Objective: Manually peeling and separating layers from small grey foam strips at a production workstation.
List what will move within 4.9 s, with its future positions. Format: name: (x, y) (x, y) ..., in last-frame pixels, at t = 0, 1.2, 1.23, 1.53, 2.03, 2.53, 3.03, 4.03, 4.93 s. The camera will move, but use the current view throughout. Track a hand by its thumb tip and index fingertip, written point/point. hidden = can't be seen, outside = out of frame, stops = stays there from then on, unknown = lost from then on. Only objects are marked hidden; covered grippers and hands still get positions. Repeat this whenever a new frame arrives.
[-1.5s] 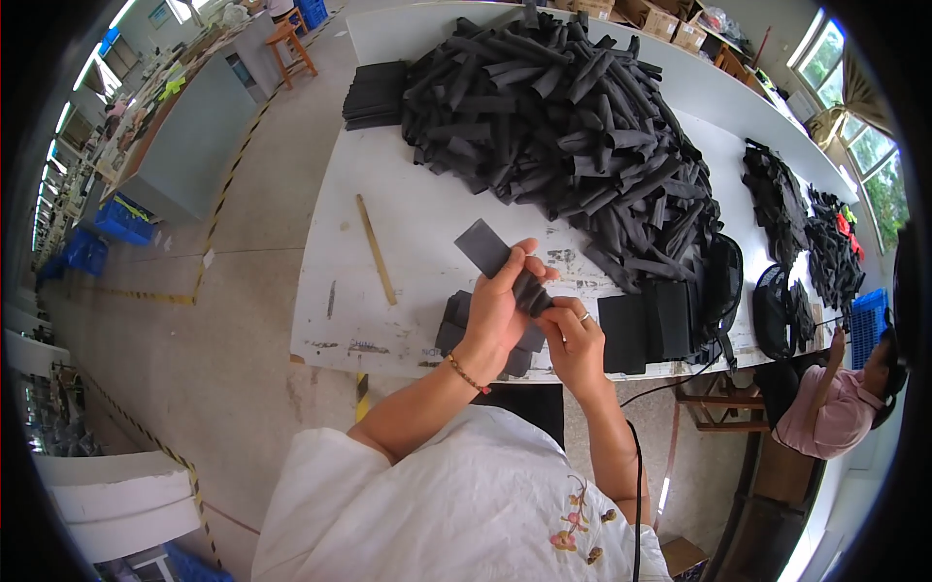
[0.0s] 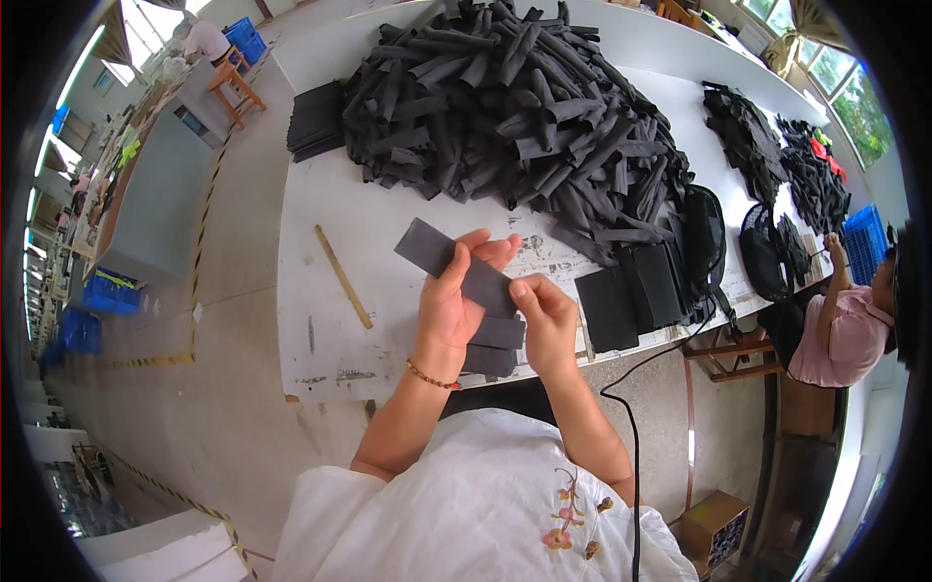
grey fabric sleeve strip: (457, 268) (478, 277) (477, 277) (473, 286) (464, 322) (485, 328) stops
flat black insert strip: hidden hidden hidden hidden hidden hidden (555, 346) (553, 309) (520, 302)
left hand: (458, 246)/(484, 232) (455, 283)/(459, 287) (455, 284)/(459, 288) (427, 278)/(436, 286) (419, 327)/(417, 329) (417, 338)/(409, 341) (581, 247)/(581, 248) (474, 261)/(482, 245) (479, 238)/(479, 240)
right hand: (513, 288)/(508, 293) (524, 297)/(523, 290) (524, 297)/(523, 290) (520, 298)/(522, 293) (512, 326)/(515, 321) (560, 324)/(575, 318) (540, 376)/(555, 345) (548, 329)/(563, 310) (528, 321)/(523, 292)

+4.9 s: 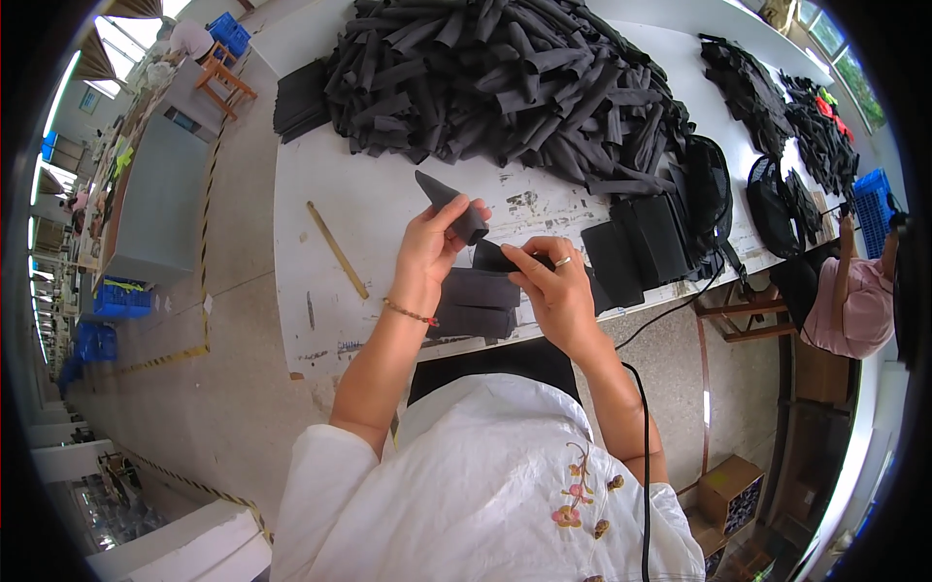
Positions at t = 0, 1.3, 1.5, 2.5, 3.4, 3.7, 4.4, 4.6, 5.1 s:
grey fabric sleeve strip: (451, 207) (447, 213) (443, 218) (442, 221) (451, 231) (450, 233) (455, 235) (451, 246) (452, 231)
left hand: (463, 197)/(466, 200) (485, 235)/(463, 198) (485, 239)/(462, 197) (482, 225)/(508, 222) (459, 212)/(480, 199) (458, 212)/(480, 200) (415, 210)/(427, 205) (405, 221)/(413, 214) (420, 218)/(426, 220)
right hand: (519, 279)/(510, 248) (525, 264)/(514, 231) (502, 267)/(507, 227) (496, 269)/(499, 263) (511, 265)/(514, 258) (508, 268)/(512, 260) (500, 255)/(505, 249) (499, 265)/(501, 256) (484, 291)/(484, 261)

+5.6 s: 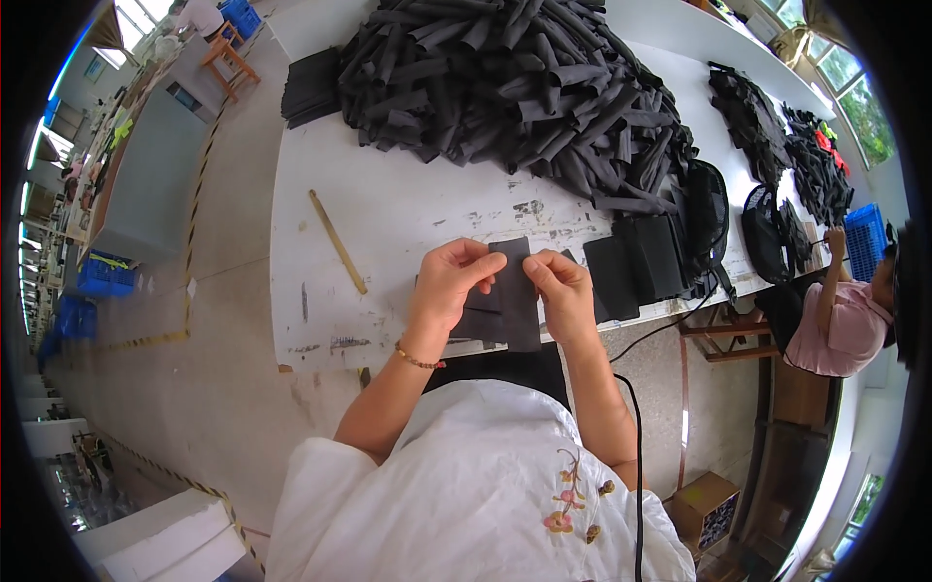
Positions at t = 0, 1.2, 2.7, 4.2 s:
grey fabric sleeve strip: (515, 294) (522, 286) (511, 271) (484, 294)
flat black insert strip: (588, 288) (588, 288) (588, 288) (567, 283)
left hand: (499, 256)/(494, 260) (511, 277)/(509, 280) (498, 274)/(501, 282) (537, 146)/(533, 142)
right hand: (529, 262)/(522, 267) (537, 251)/(528, 253) (531, 268)/(524, 277) (558, 300)/(562, 287)

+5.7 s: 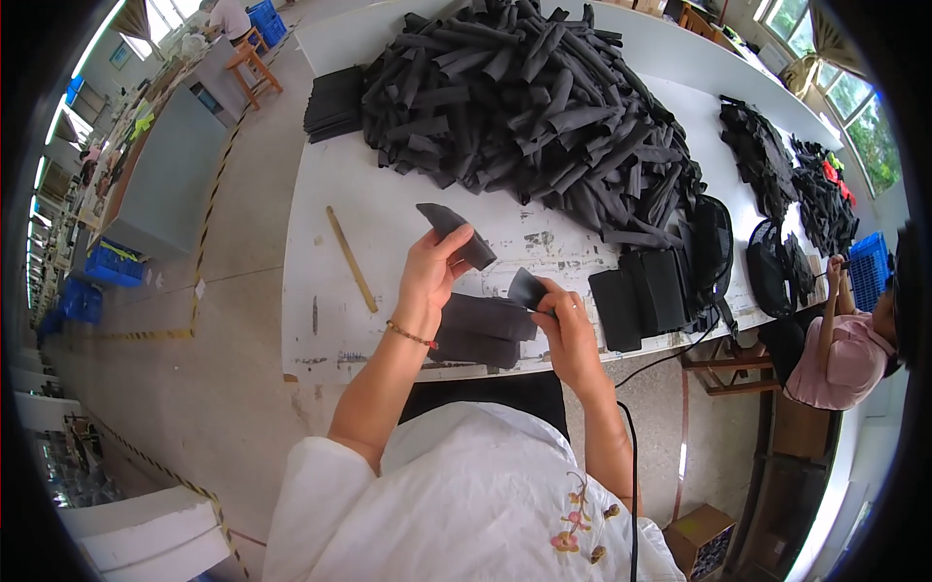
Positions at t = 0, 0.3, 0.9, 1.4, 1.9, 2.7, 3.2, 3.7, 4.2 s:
flat black insert strip: (536, 295) (532, 289) (530, 283) (532, 286) (527, 304) (521, 293) (527, 313) (530, 318) (536, 299)
grey fabric sleeve strip: (457, 234) (461, 238) (479, 251) (477, 248) (473, 260) (462, 252) (464, 265) (478, 270) (478, 261)
left hand: (466, 228)/(463, 226) (474, 229)/(475, 232) (491, 244)/(493, 239) (508, 259)/(502, 230) (497, 250)/(509, 264) (496, 252)/(509, 262) (468, 223)/(477, 226) (493, 236)/(496, 248) (470, 224)/(488, 215)
right hand: (537, 316)/(546, 302) (536, 308)/(538, 275) (551, 301)/(539, 278) (527, 303)/(537, 268) (524, 321)/(527, 305) (517, 308)/(515, 296) (517, 328)/(518, 316) (528, 333)/(529, 325) (530, 319)/(533, 308)

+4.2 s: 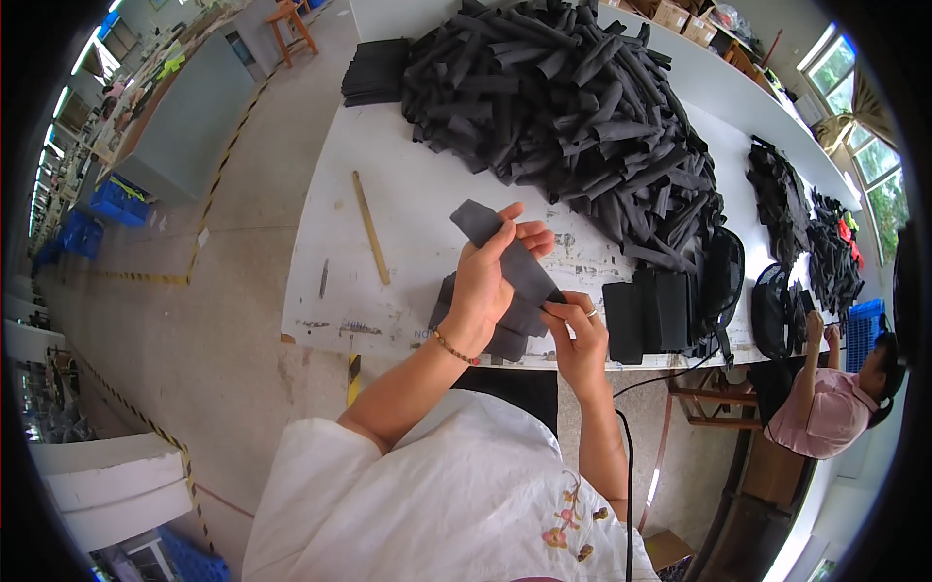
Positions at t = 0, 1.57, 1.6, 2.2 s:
grey fabric sleeve strip: (505, 252) (472, 232) (479, 236) (522, 260)
left hand: (506, 214)/(523, 208) (475, 211)/(504, 196) (473, 209)/(501, 195) (496, 221)/(524, 224)
right hand: (545, 317)/(551, 307) (566, 290)/(571, 280) (574, 288)/(577, 276) (553, 303)/(554, 283)

